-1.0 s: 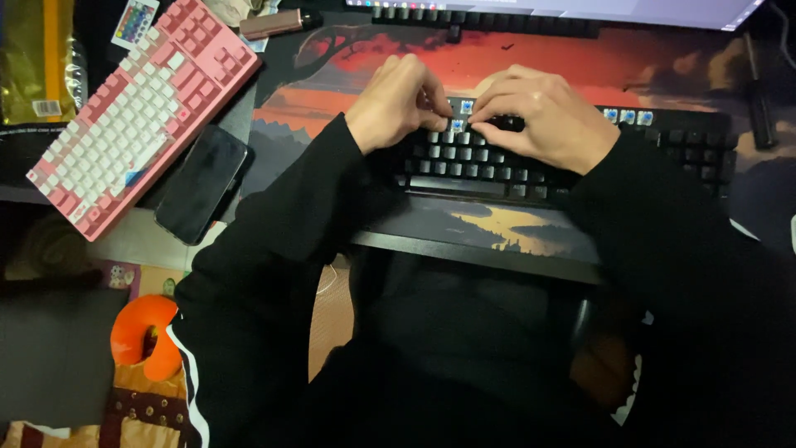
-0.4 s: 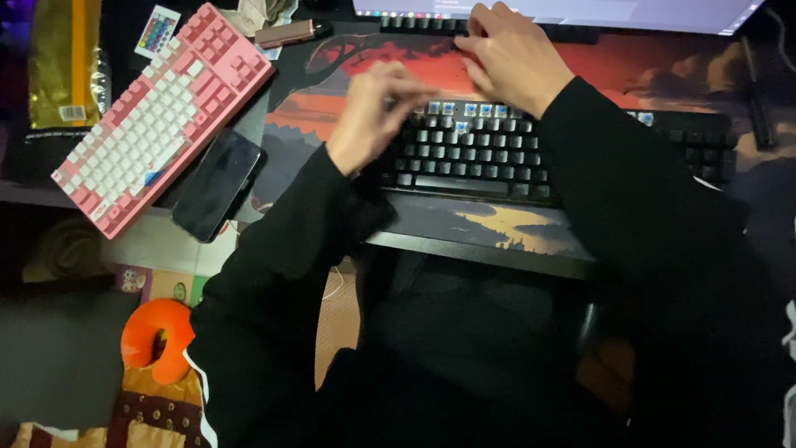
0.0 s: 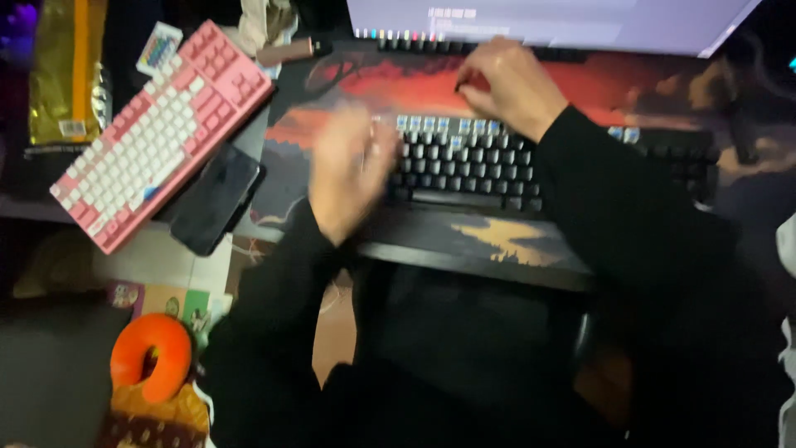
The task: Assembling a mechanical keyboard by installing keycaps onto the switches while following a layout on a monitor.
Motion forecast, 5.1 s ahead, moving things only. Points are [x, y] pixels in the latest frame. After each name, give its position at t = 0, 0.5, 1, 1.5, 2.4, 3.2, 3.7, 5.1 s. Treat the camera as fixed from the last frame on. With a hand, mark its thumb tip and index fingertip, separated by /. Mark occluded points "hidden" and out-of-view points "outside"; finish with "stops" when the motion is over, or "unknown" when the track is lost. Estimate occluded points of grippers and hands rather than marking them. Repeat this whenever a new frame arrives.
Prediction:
black keycap: [459, 86] [459, 140] [458, 142] [462, 139] hidden hidden hidden hidden
left hand: [385, 130]/[373, 147] [526, 289]/[502, 291] [527, 299]/[511, 289] [515, 327]/[511, 308] [471, 189]/[458, 134] [375, 42]/[377, 24] [357, 63]/[372, 28] [348, 73]/[367, 42]
right hand: [467, 87]/[463, 84] [470, 149]/[464, 133] [468, 146]/[461, 139] [472, 148]/[470, 138] [466, 153]/[461, 144] [582, 64]/[584, 38] outside outside

